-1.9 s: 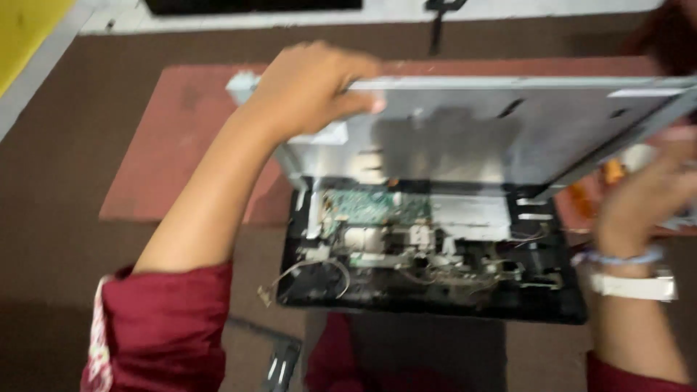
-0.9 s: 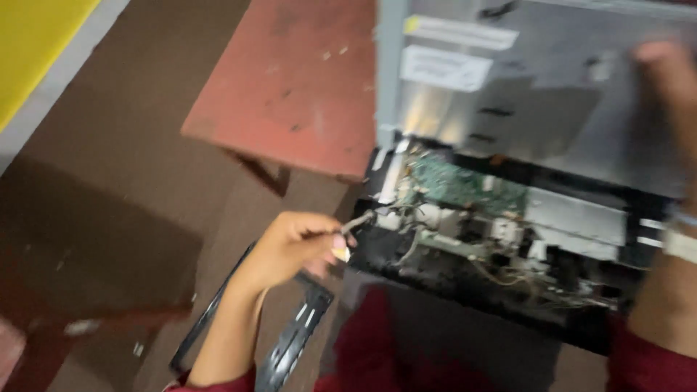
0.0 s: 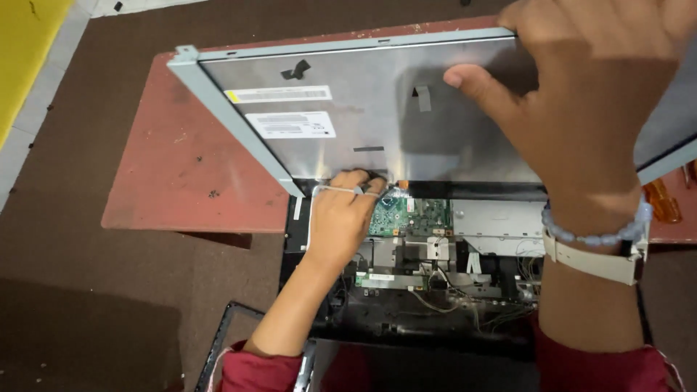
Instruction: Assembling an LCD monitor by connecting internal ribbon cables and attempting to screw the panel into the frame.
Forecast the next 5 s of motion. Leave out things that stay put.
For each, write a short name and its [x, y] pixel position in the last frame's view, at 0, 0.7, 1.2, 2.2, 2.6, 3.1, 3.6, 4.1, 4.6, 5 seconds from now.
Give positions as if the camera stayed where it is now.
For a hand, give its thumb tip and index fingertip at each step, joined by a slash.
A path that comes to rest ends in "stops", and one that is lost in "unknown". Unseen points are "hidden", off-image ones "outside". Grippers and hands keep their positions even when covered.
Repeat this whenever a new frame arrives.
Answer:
silver-framed LCD panel: [457, 114] [447, 109] [461, 116] [451, 102] [436, 91] [444, 97] [433, 87] [444, 106] [444, 117] [444, 126]
grey display cable with flat connector: [343, 189] [351, 205] [348, 207] [345, 197] [355, 197] [345, 200] [356, 211] [341, 217] hidden hidden
left hand: [374, 185]/[379, 179] [380, 183]/[379, 187] [377, 193]/[376, 204] [383, 218]/[362, 177] [396, 222]/[359, 179] [390, 222]/[362, 175] [378, 222]/[380, 175] [363, 288]/[353, 242] unknown
right hand: [432, 62]/[512, 37] [432, 58]/[512, 39] [443, 79]/[503, 22] [434, 41]/[503, 18] [438, 53]/[509, 17] [443, 30]/[498, 10] [441, 26]/[506, 16] [447, 63]/[513, 26] outside [600, 245]/[622, 237]

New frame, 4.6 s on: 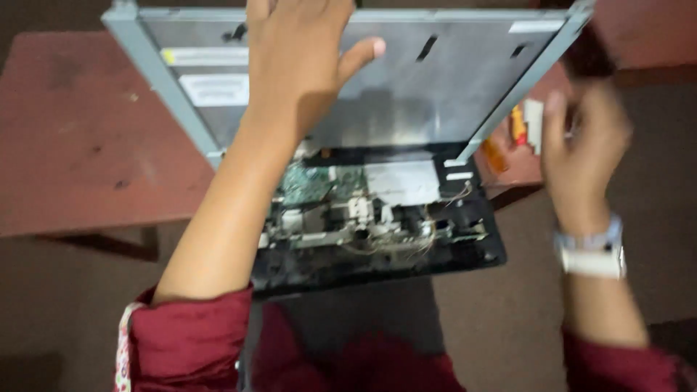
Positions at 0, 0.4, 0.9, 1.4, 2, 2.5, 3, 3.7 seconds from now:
silver-framed LCD panel: [354, 72] [355, 77] [384, 86] [372, 105] [399, 111] [393, 105] [382, 106] [383, 105]
thin pink and white backlight wire: [455, 198] [457, 192] [461, 169] [397, 168] [565, 131] [548, 124] [539, 127] [534, 126]
right hand: [541, 104]/[540, 113] [468, 182]/[480, 174] [448, 134]/[441, 145] [398, 132]/[390, 144] [622, 95]/[610, 101] [609, 78]/[600, 88] stops

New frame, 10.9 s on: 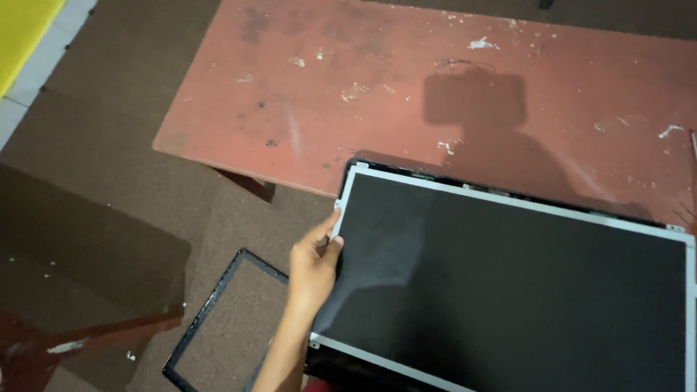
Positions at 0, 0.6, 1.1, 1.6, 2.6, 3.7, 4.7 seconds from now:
silver-framed LCD panel: [506, 294] [475, 294] [461, 295] [467, 292] [469, 292] [492, 277] [499, 136]
black monitor housing with circuit boards: [501, 321] [501, 321] [501, 321] [501, 321] [467, 319] [487, 302] [492, 162]
left hand: [337, 240]/[336, 211] [326, 245]/[325, 218] [326, 243]/[326, 215] [328, 243]/[326, 214] [354, 176]/[351, 159] [316, 285]/[324, 296] [297, 194]/[298, 192]

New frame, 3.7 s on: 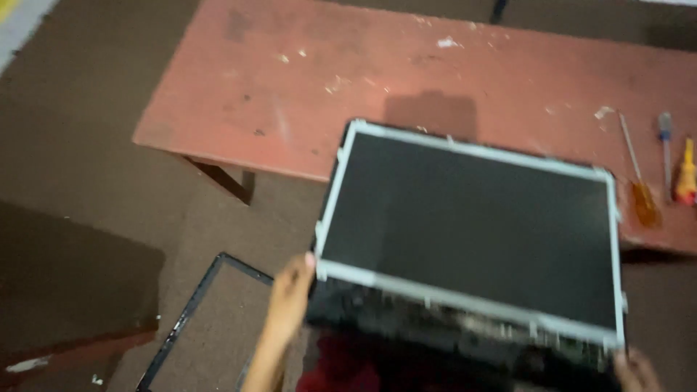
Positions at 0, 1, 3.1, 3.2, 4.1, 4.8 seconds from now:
silver-framed LCD panel: [474, 229] [476, 106] stops
black monitor housing with circuit boards: [470, 253] [472, 130] stops
long screwdriver with amber handle: [638, 180] [638, 180] hidden hidden [519, 132] [536, 150]
small dark screw: hidden hidden [251, 145] [250, 147] [365, 92] [402, 94]
left hand: [314, 257]/[320, 271] [289, 178]/[290, 177] [246, 148]/[249, 144] [247, 148]/[249, 144] [362, 90]/[375, 93] [392, 89]/[411, 99]

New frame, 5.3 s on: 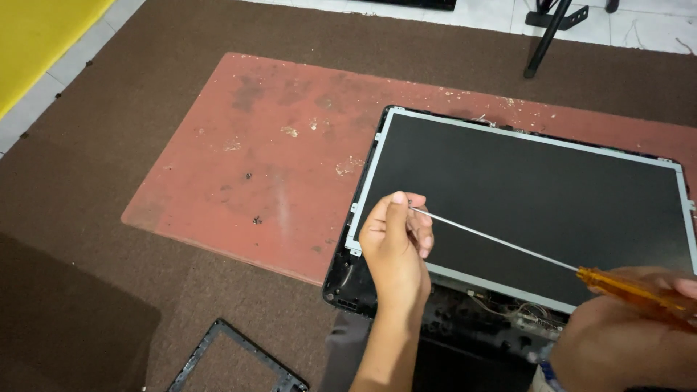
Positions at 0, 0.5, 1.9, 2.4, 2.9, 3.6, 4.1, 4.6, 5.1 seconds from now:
long screwdriver with amber handle: hidden hidden [556, 266] [387, 241] [322, 148] [334, 148] [336, 149] [361, 147] [367, 144]
small dark screw: [412, 207] [400, 204] [395, 189] hidden hidden hidden hidden hidden hidden
left hand: [397, 197]/[418, 198] [390, 197]/[412, 202] [376, 210]/[406, 195] [356, 222]/[360, 210] [341, 171]/[341, 175] [345, 173]/[336, 191] [348, 174]/[340, 190] [359, 180]/[356, 177] [354, 186]/[355, 186]

